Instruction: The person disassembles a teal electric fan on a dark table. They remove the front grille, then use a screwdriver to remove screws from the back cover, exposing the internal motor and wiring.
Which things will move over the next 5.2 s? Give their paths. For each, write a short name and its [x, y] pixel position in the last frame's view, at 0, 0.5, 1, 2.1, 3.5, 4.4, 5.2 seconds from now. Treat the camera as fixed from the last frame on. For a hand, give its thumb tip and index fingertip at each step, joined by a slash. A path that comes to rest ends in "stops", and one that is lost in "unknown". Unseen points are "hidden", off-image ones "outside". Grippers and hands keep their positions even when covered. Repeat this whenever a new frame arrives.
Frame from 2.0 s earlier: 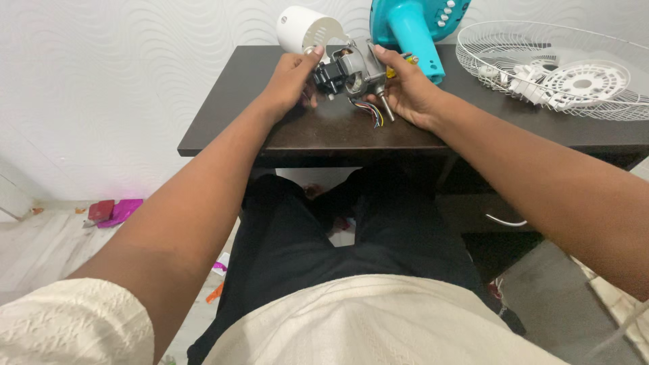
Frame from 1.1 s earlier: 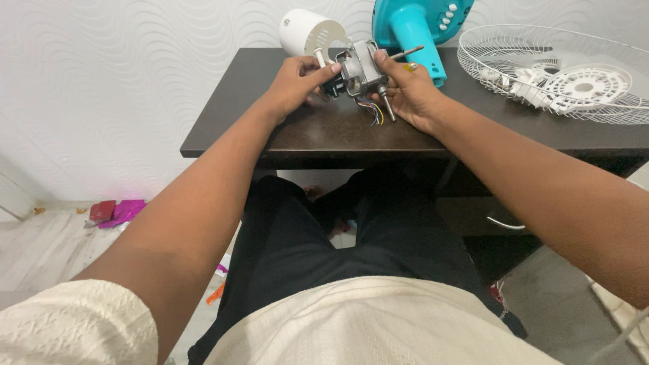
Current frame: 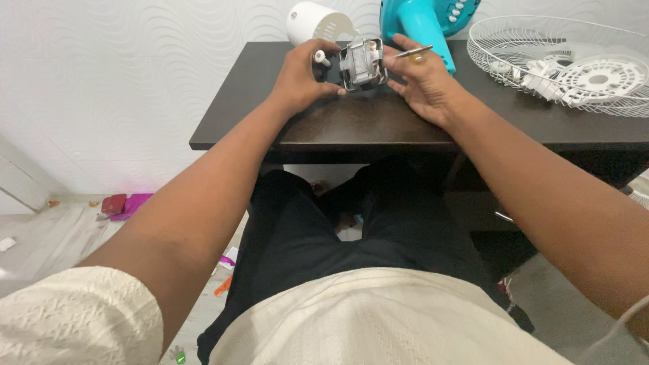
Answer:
metal fan motor: [359, 65] [357, 73] [354, 69] [523, 25] [509, 34] stops
white plastic motor cover: [319, 23] [319, 23] [319, 23] [313, 23] [304, 24] [336, 7] outside
teal fan base: [425, 18] [425, 18] [425, 18] [425, 18] [425, 18] [425, 18] outside
yellow screwdriver: [417, 59] [423, 60] [381, 72] [548, 17] [531, 28] [526, 77] outside
left hand: [341, 95]/[337, 50] [339, 99]/[334, 51] [340, 92]/[337, 59] [332, 52]/[305, 35] [310, 41]/[277, 25] [336, 39]/[303, 0] [449, 102]/[468, 70]
right hand: [388, 63]/[394, 38] [394, 54]/[397, 59] [356, 102]/[364, 45] [522, 50]/[556, 1] [497, 50]/[537, 9] [493, 74]/[501, 60] outside

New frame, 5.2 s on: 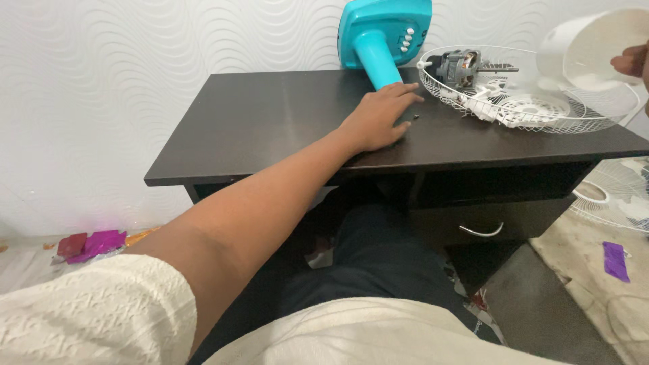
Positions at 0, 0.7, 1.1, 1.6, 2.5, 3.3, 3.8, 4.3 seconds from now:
white plastic motor cover: [595, 53] [577, 78] [563, 76] stops
teal fan base: [380, 40] [375, 40] [371, 37] [339, 45] [308, 54] stops
yellow screwdriver: [568, 87] [639, 75] [636, 64] [467, 121] [467, 81] [464, 71] [449, 130] [450, 129]
left hand: [406, 127]/[420, 98] [384, 110]/[376, 90] [367, 106]/[372, 73] [321, 105]/[323, 83] [289, 116]/[287, 96] stops
right hand: [626, 54]/[610, 61] [620, 87]/[640, 56] [621, 75]/[645, 41] [456, 117]/[456, 101] [465, 86]/[461, 78] [450, 78]/[451, 69] [457, 115]/[450, 112] [456, 118]/[440, 110]

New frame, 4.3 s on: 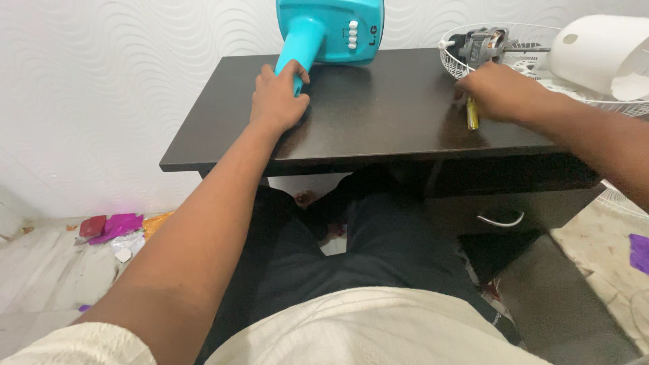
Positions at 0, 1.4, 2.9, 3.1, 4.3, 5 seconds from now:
teal fan base: [322, 30] [342, 49] [349, 50] [351, 49] stops
yellow screwdriver: [473, 114] [468, 40] [369, 96] [369, 97] [357, 107] [349, 104]
left hand: [301, 101]/[300, 78] [265, 74]/[274, 62] [335, 70]/[322, 61] [337, 75]/[324, 63] [326, 62]/[320, 63] [326, 61]/[317, 60]
right hand: [480, 102]/[462, 93] [450, 43]/[459, 38] [368, 88]/[364, 90] [364, 90]/[360, 93] [348, 104]/[363, 111] [350, 112]/[349, 99]

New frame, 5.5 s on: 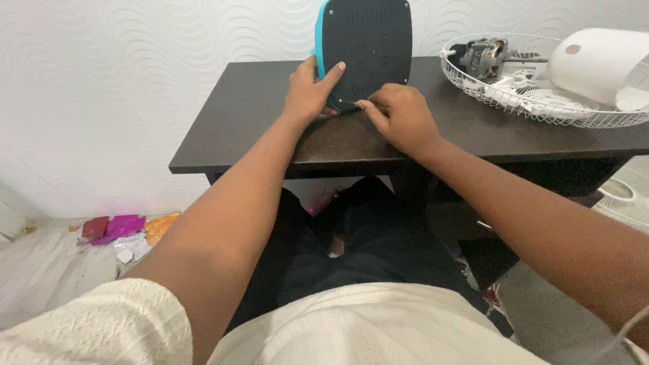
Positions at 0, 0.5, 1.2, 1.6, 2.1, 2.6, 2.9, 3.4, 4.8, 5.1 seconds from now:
right hand: [360, 105]/[370, 105] [363, 113]/[360, 103] [358, 111]/[361, 102] [362, 111]/[364, 100] [366, 110]/[366, 101] [362, 112]/[367, 102] [364, 112]/[364, 102] [365, 115]/[365, 104] [348, 105]/[349, 98] [352, 105]/[349, 95]

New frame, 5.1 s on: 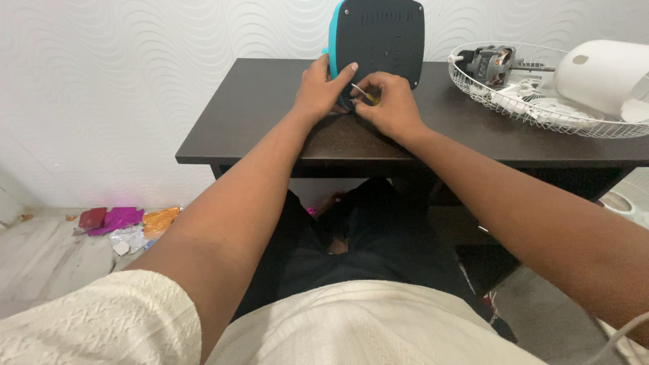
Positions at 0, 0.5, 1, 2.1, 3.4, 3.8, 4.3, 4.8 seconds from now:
teal fan base: [377, 47] [376, 48] [357, 51] stops
yellow screwdriver: [368, 95] [400, 78] [487, 61] [492, 67] [463, 76] [461, 55] [429, 95] [417, 92]
small metal screw: [354, 100] [378, 83] [451, 72] hidden hidden hidden hidden hidden
left hand: [354, 66]/[344, 69] [350, 61]/[336, 71] [317, 43]/[299, 53] [322, 38]/[305, 46] [319, 43]/[303, 51] [318, 41]/[300, 47] [323, 45]/[298, 48] [347, 69]/[319, 57]
right hand: [359, 105]/[357, 96] [381, 83]/[382, 78] [462, 67]/[460, 61] [493, 85]/[496, 78] [457, 101]/[457, 81] [460, 68]/[452, 48] [420, 104]/[416, 91] [421, 92]/[424, 94]

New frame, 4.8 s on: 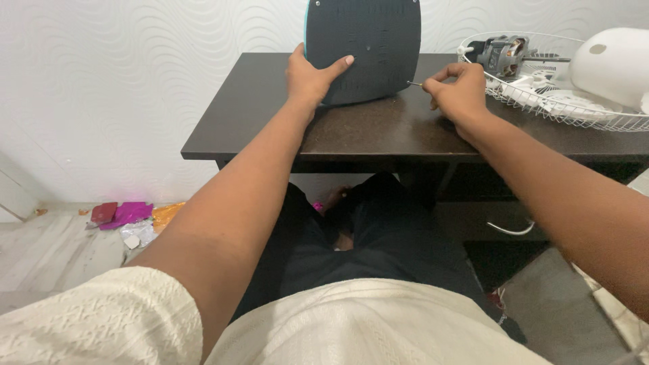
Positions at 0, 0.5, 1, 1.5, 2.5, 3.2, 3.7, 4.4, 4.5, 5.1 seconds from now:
right hand: [427, 85]/[430, 87] [427, 88]/[430, 91] [417, 95]/[422, 91] [416, 93]/[422, 88] [416, 94]/[425, 87] [420, 96]/[419, 86] [418, 96]/[419, 85] [417, 97]/[421, 89] [422, 103]/[417, 93] [409, 98]/[421, 93]

